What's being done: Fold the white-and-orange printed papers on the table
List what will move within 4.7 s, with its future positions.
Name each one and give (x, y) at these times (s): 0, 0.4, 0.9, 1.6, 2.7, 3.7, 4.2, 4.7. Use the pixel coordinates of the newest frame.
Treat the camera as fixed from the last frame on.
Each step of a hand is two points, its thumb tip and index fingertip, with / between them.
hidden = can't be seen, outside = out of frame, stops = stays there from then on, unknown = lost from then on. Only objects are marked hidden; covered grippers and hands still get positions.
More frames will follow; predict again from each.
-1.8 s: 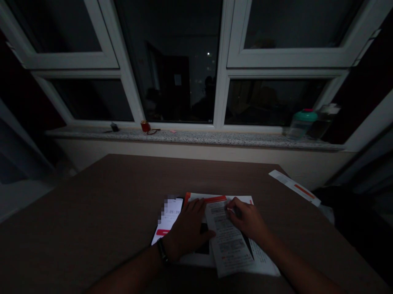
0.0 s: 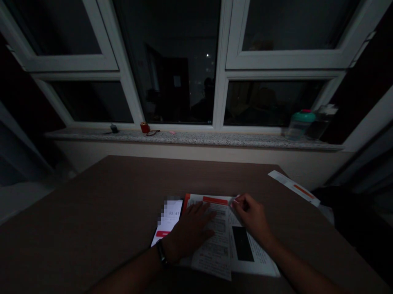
white-and-orange printed paper sheet: (214, 237) (214, 237) (214, 237) (203, 243) (202, 244) (203, 241) (206, 239) (208, 239)
left hand: (211, 233)/(217, 215) (211, 237)/(216, 216) (210, 234)/(218, 215) (214, 237)/(221, 219) (214, 240)/(220, 226) (216, 241)/(221, 220) (215, 239)/(218, 214) (215, 239)/(218, 216)
right hand: (234, 202)/(237, 206) (233, 204)/(236, 207) (232, 206)/(234, 209) (227, 221)/(227, 224) (229, 211)/(230, 218) (230, 207)/(232, 212) (226, 225)/(224, 227) (229, 210)/(229, 215)

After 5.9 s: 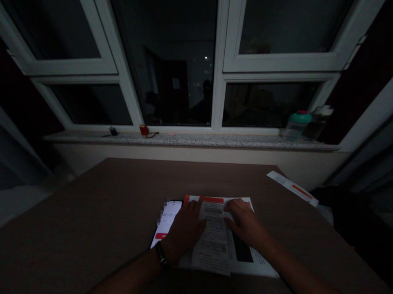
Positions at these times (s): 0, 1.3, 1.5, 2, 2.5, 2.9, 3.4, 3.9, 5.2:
white-and-orange printed paper sheet: (212, 235) (217, 234) (217, 234) (218, 234) (221, 235) (219, 233) (213, 230) (206, 228) (213, 223)
left hand: (204, 220)/(205, 202) (203, 216)/(210, 203) (201, 217)/(209, 202) (204, 215)/(209, 204) (217, 231)/(210, 196) (220, 248)/(225, 214) (211, 228)/(213, 209) (204, 227)/(214, 214) (213, 232)/(221, 221)
right hand: (229, 219)/(226, 214) (230, 219)/(224, 212) (229, 218)/(223, 212) (230, 219)/(224, 213) (226, 218)/(221, 211) (230, 218)/(222, 207) (235, 208)/(232, 213) (233, 207)/(233, 212) (232, 218)/(227, 202)

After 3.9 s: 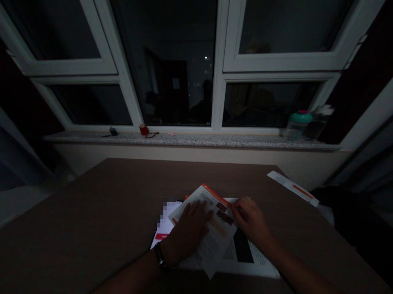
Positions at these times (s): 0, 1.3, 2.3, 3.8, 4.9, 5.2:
white-and-orange printed paper sheet: (206, 228) (213, 223) (215, 228) (212, 222) (216, 224) (216, 226)
left hand: (204, 228)/(214, 214) (213, 233)/(221, 222) (217, 244)/(216, 212) (203, 211)/(206, 211) (208, 225)/(214, 218) (208, 225)/(215, 219)
right hand: (233, 208)/(233, 212) (232, 219)/(227, 202) (225, 218)/(221, 211) (223, 213)/(222, 217) (218, 225)/(218, 219) (217, 226)/(215, 215)

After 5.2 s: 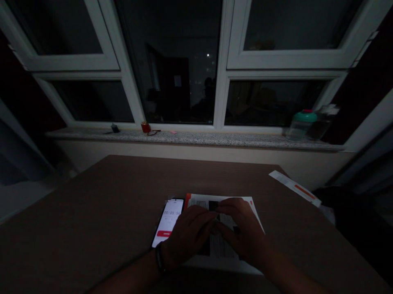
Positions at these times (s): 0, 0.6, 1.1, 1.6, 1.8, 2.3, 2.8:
white-and-orange printed paper sheet: (219, 225) (222, 241) (225, 226) (224, 230) (222, 233) stops
left hand: (211, 223)/(218, 218) (211, 220)/(216, 218) (207, 208)/(208, 215) (209, 212)/(209, 210) (208, 222)/(210, 215) (206, 226)/(209, 223) (205, 223)/(206, 223)
right hand: (220, 224)/(217, 213) (223, 214)/(221, 216) (226, 198)/(228, 206) (223, 207)/(226, 212) (224, 210)/(225, 214) (225, 213)/(224, 212) (223, 217)/(224, 214)

